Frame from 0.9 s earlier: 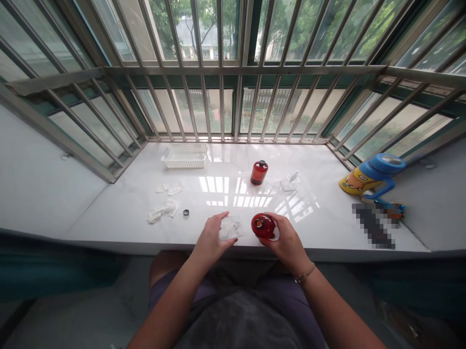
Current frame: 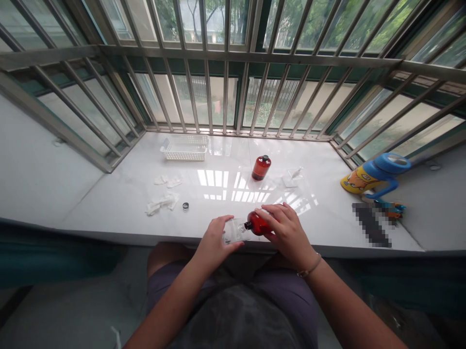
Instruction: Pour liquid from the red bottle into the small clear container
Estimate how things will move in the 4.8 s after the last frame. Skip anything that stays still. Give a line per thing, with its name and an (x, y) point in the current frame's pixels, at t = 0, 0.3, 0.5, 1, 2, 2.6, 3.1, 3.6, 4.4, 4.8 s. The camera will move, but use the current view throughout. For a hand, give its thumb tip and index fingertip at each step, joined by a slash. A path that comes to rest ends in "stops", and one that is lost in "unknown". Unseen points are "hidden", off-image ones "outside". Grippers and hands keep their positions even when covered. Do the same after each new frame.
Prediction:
red bottle with white label: (261, 222) (264, 221) (265, 221) (265, 220) (269, 218) stops

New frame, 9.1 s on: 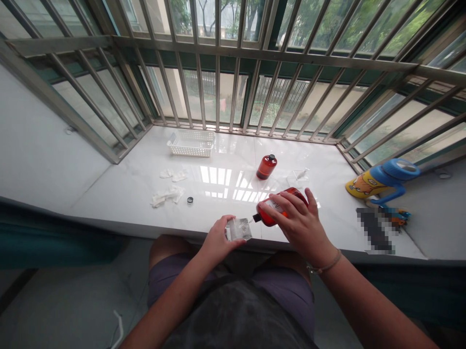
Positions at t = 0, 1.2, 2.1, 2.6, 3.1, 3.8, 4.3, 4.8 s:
red bottle with white label: (279, 207) (280, 206) (279, 203) (278, 202) (278, 202) (275, 204) (264, 214) (271, 211)
small clear square container: (239, 229) (245, 226) (245, 225) (245, 225) (245, 225) (245, 225) (238, 223) (228, 213)
left hand: (243, 241)/(235, 219) (251, 239)/(241, 214) (250, 238)/(241, 214) (250, 238)/(241, 214) (251, 238)/(241, 214) (251, 238)/(242, 213) (243, 235)/(235, 213) (229, 222)/(223, 203)
right hand: (278, 214)/(261, 206) (280, 212)/(262, 205) (282, 210)/(261, 203) (280, 209)/(261, 203) (280, 208)/(260, 203) (279, 211)/(259, 204) (263, 220)/(266, 203) (262, 218)/(277, 201)

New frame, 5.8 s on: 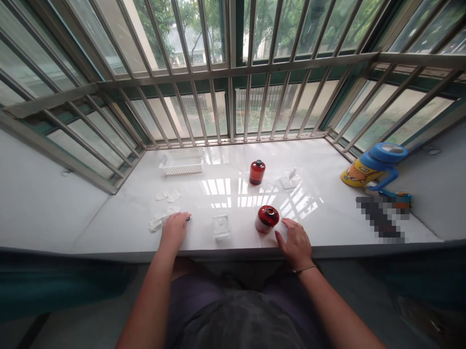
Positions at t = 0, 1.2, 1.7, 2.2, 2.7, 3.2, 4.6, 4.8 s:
small black bottle cap: (188, 218) (234, 253) (237, 256) (237, 255) (241, 259) (274, 218) (272, 213) (272, 213)
left hand: (185, 223)/(191, 216) (241, 261)/(232, 249) (248, 264)/(235, 255) (245, 261)/(235, 250) (241, 257)/(244, 254) (250, 247)/(244, 236) (277, 228)/(273, 208) (275, 228)/(271, 206)
right hand: (277, 232)/(281, 220) (248, 268)/(249, 257) (246, 270)/(244, 258) (247, 270)/(245, 257) (244, 269)/(245, 255) (273, 226)/(276, 216) (271, 216)/(270, 210) (269, 220)/(278, 216)

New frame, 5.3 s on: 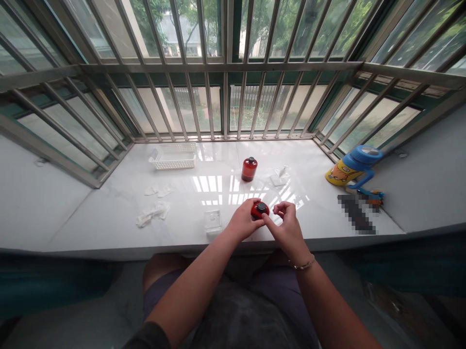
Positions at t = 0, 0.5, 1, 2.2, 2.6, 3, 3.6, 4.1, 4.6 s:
red bottle with white label: (258, 211) (258, 211) (259, 212) (260, 183) (259, 179) stops
small clear square container: (213, 223) (213, 223) (213, 223) (213, 223) (213, 223) (213, 223) (213, 223) (213, 220) (232, 224)
small black bottle cap: (261, 207) (261, 208) (262, 208) (269, 175) (263, 169) stops
small translucent white lid: hidden hidden (161, 207) hidden (160, 208) (154, 207) (205, 210) (211, 217) (232, 221)
left hand: (266, 221)/(262, 201) (264, 221)/(262, 202) (268, 223)/(260, 202) (163, 216)/(162, 209) (160, 213)/(161, 209) (166, 204)/(161, 199) (208, 215)/(205, 209) (220, 228)/(212, 210) (238, 232)/(232, 215)
right hand: (265, 215)/(276, 207) (262, 217)/(273, 203) (257, 219)/(270, 202) (255, 196)/(273, 179) (261, 206)/(269, 194) (261, 219)/(265, 208) (262, 219)/(265, 208) (262, 219)/(265, 209) (241, 232)/(242, 214)

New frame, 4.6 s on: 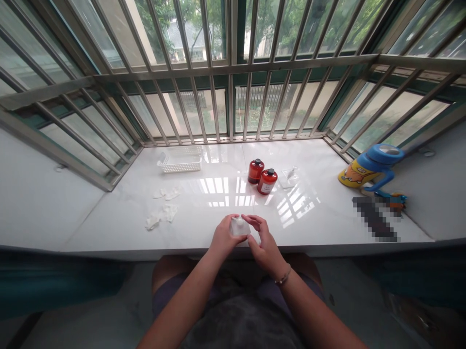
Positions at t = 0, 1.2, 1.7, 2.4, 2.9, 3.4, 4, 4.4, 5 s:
small clear square container: (240, 228) (240, 229) (241, 228) (297, 203) (302, 196) stops
small translucent white lid: (240, 225) (240, 226) (240, 225) (298, 199) (303, 192) stops
crumpled white tissue: (167, 213) (167, 213) (167, 213) (167, 213) (167, 213) (167, 212) (184, 219) (192, 220) (211, 214)
left hand: (246, 236)/(240, 218) (244, 235)/(240, 219) (244, 231)/(238, 218) (225, 269)/(224, 274) (198, 230)/(195, 240) (171, 219)/(172, 219) (177, 217)/(177, 219) (200, 230)/(203, 224) (223, 229)/(220, 217)
right hand: (249, 237)/(250, 219) (244, 234)/(251, 213) (242, 226)/(249, 222) (298, 199)/(309, 197) (302, 193)/(314, 187) (300, 218)/(308, 211) (301, 219)/(306, 213) stops

